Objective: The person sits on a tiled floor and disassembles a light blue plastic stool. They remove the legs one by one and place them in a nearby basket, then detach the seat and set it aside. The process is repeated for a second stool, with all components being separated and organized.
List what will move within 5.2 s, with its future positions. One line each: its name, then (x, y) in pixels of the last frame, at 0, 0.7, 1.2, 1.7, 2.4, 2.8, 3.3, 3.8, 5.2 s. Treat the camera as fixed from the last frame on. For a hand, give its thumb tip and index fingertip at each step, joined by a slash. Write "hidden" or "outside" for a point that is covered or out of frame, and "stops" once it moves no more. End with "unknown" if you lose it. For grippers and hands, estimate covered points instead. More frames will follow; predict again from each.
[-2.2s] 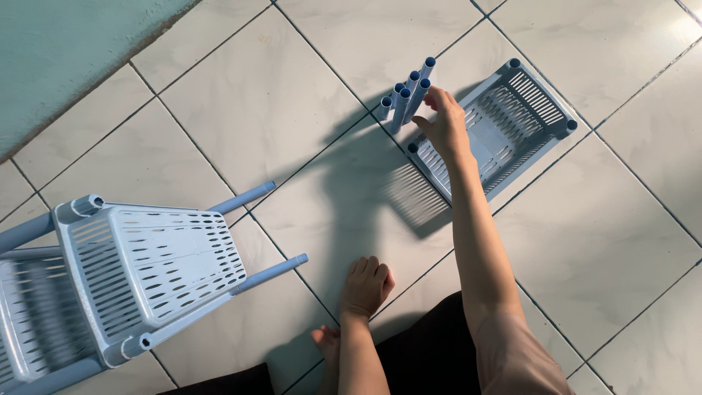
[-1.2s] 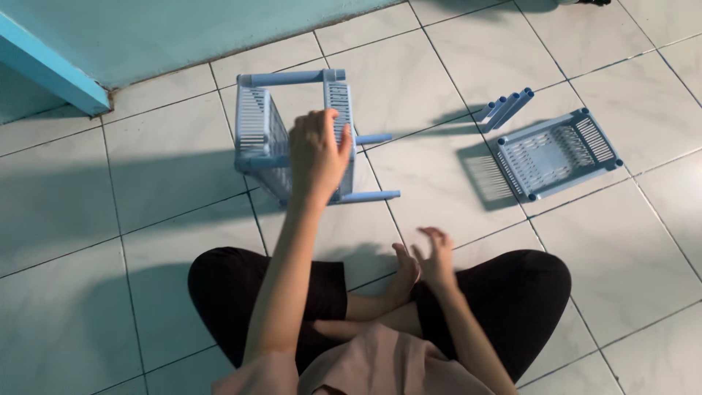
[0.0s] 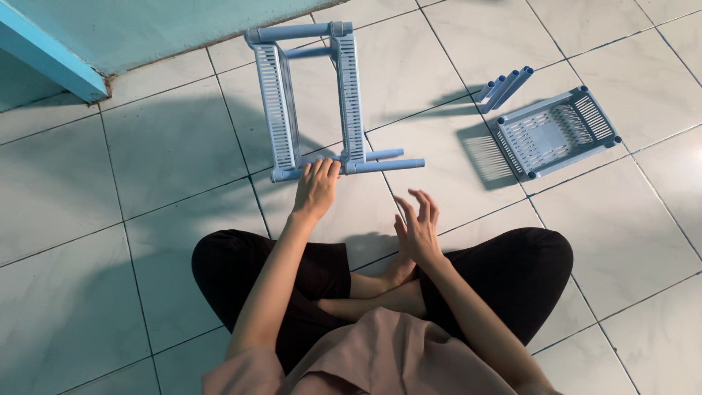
light blue plastic rack frame with legs: (287, 108) (290, 120) (291, 119) (287, 120) (289, 115) (282, 122) stops
light blue slotted basket tray: (350, 99) (349, 113) (350, 112) (347, 116) (347, 113) (343, 123) stops
blue plastic leg tube: (394, 165) (378, 168) (413, 187) (438, 180) (516, 164) (502, 167) (578, 98) (527, 75) (524, 73)
blue plastic leg tube: (384, 155) (368, 189) (374, 187) (374, 186) (377, 182) (371, 186) stops
left hand: (338, 173)/(337, 166) (350, 176)/(333, 166) (348, 174)/(332, 167) (348, 173)/(331, 165) (352, 170)/(332, 152) (456, 213)/(454, 210) (456, 206)/(453, 207) stops
right hand: (396, 219)/(398, 197) (368, 177)/(385, 168) (405, 189)/(418, 198) (441, 188)/(435, 166) (508, 165)/(505, 160) (518, 164)/(519, 161) (564, 102)/(579, 91) (526, 77)/(538, 64) (515, 78)/(533, 59)

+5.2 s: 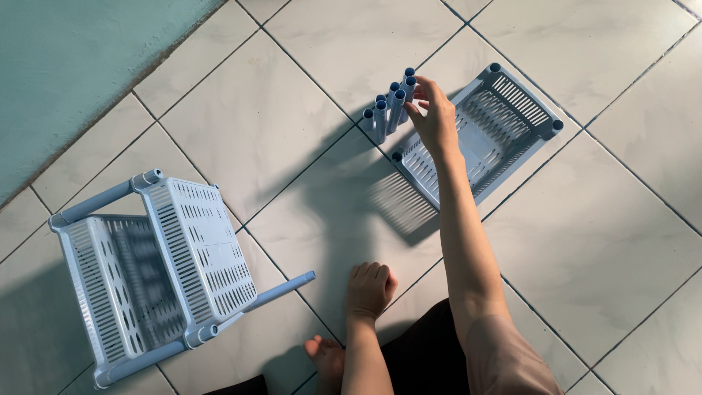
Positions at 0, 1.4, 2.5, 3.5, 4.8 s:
light blue plastic rack frame with legs: (121, 287) (121, 287) (165, 273) (107, 360) (106, 285)
light blue slotted basket tray: (203, 252) (203, 252) (239, 235) (201, 303) (195, 251)
blue plastic leg tube: (281, 290) (281, 290) (291, 307) (280, 346) (271, 283)
left hand: (388, 271)/(384, 279) (366, 324)/(363, 319) (247, 327)/(243, 315) outside (186, 332)/(155, 334)
right hand: (402, 104)/(414, 76) (407, 286)/(405, 266) (316, 304)/(310, 292) (305, 332)/(308, 323) (248, 270)/(298, 283)

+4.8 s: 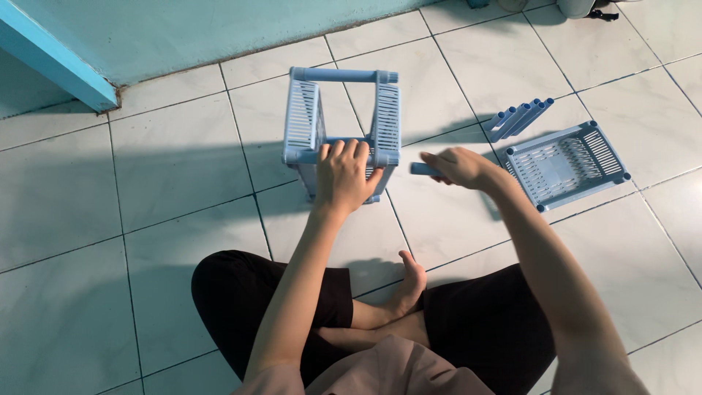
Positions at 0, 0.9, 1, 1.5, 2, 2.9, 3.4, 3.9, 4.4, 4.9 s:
light blue plastic rack frame with legs: (311, 126) (309, 120) (298, 120) stops
blue plastic leg tube: (433, 170) (505, 206) (517, 200) (571, 197) (592, 130) (540, 110) stops
left hand: (381, 167)/(363, 158) (384, 181)/(368, 168) (407, 200)/(397, 186) (463, 238)/(462, 233) (458, 233)/(458, 228) (454, 239)/(454, 231) (453, 240)/(453, 233) (456, 237)/(456, 231) (473, 248)/(461, 244) (356, 183)/(351, 174)
right hand: (422, 154)/(444, 183) (509, 204)/(511, 177) (522, 200)/(520, 177) (552, 200)/(561, 180) (564, 135)/(580, 126) (529, 120)/(541, 109) (528, 125)/(550, 105) (553, 186)/(576, 166) (516, 267)/(521, 263) (511, 267)/(514, 265)

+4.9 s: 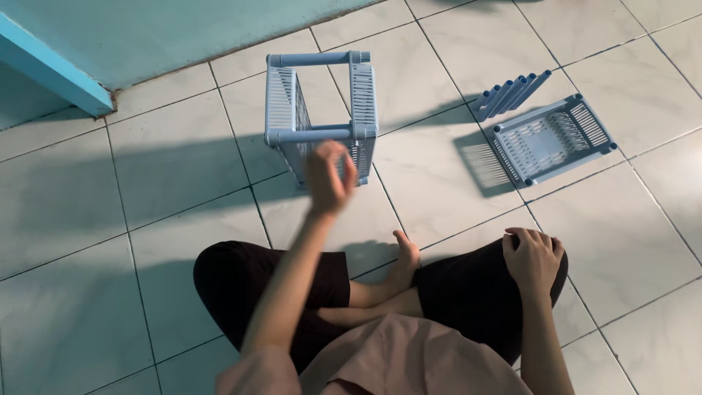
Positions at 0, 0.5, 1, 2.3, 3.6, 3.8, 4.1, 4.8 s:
light blue plastic rack frame with legs: (292, 112) (296, 116) (319, 133) (310, 131) (312, 172) (316, 172) (329, 171) (324, 145)
light blue slotted basket tray: (363, 110) (366, 112) (389, 116) (385, 116) (398, 164) (402, 165) (400, 149) (382, 126)
left hand: (349, 156)/(343, 147) (372, 148)/(349, 132) (404, 167)/(381, 153) (401, 158)/(363, 158) (373, 135)/(359, 123) (392, 143)/(369, 138) (416, 167)/(398, 167) (415, 178)/(392, 178)
right hand: (507, 236)/(510, 234) (505, 237)/(505, 237) (391, 189)/(424, 158) (387, 152)/(399, 139) (392, 203)/(397, 193) (429, 189)/(433, 179) (430, 189)/(434, 174) (401, 184)/(416, 164)

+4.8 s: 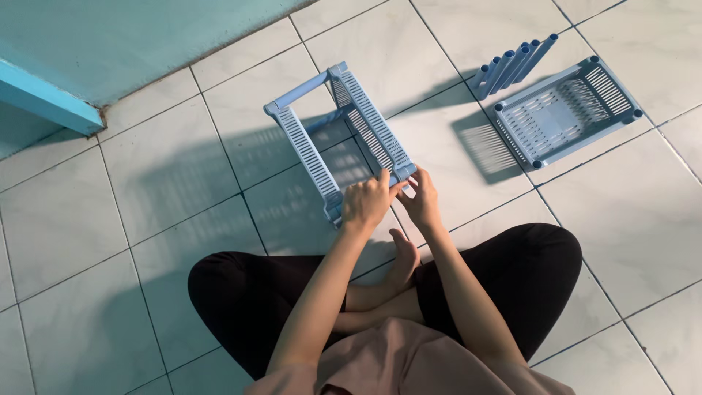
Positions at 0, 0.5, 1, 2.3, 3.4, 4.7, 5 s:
light blue plastic rack frame with legs: (308, 154) (307, 149) (306, 149) (307, 146) (306, 137) (306, 149) (308, 153)
light blue slotted basket tray: (369, 126) (367, 121) (368, 122) (371, 120) (377, 115) (390, 118) (390, 120)
left hand: (407, 184)/(382, 184) (407, 178)/(382, 180) (406, 180)/(380, 180) (406, 182)/(382, 181) (319, 187)/(307, 174) (403, 179)/(373, 153) (411, 171)/(386, 158)
right hand: (396, 186)/(410, 164) (394, 184)/(408, 161) (393, 184)/(410, 162) (396, 183)/(410, 154) (408, 171)/(416, 153) (394, 187)/(409, 162) (395, 182)/(417, 157)

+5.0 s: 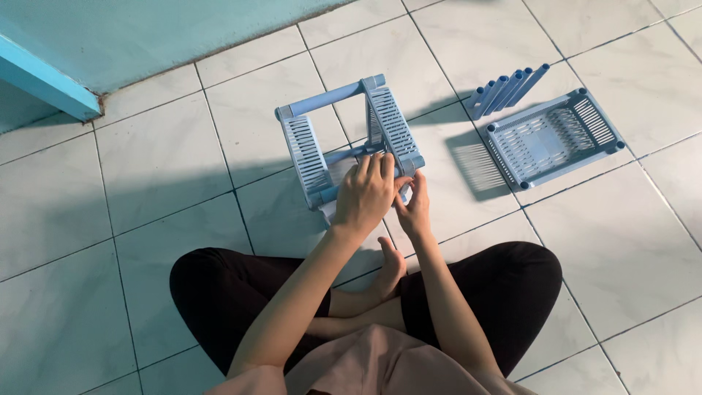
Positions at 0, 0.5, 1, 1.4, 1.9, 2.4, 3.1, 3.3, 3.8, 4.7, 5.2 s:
light blue plastic rack frame with legs: (311, 154) (308, 152) (311, 152) (310, 149) (314, 157) (321, 157) (315, 149) (314, 146) (312, 150) (306, 147) (279, 153)
light blue slotted basket tray: (392, 129) (392, 129) (393, 128) (394, 129) (398, 134) (402, 142) (383, 133) (382, 132) (378, 133) (400, 132) (408, 139)
left hand: (410, 179)/(386, 165) (412, 180)/(382, 171) (419, 188)/(384, 171) (334, 160)/(294, 135) (318, 176)/(314, 165) (330, 205)/(323, 206) (345, 220)/(297, 205) (368, 213)/(347, 192) (401, 195)/(383, 184) (388, 197)/(363, 196) (365, 188)/(341, 191)
right hand: (393, 191)/(415, 168) (397, 190)/(413, 168) (400, 188)/(413, 166) (392, 187)/(415, 162) (405, 187)/(419, 166) (433, 178)/(432, 160) (390, 197)/(409, 168) (388, 195)/(409, 168) (387, 197)/(408, 169) (409, 185)/(427, 174) (422, 184)/(424, 181)

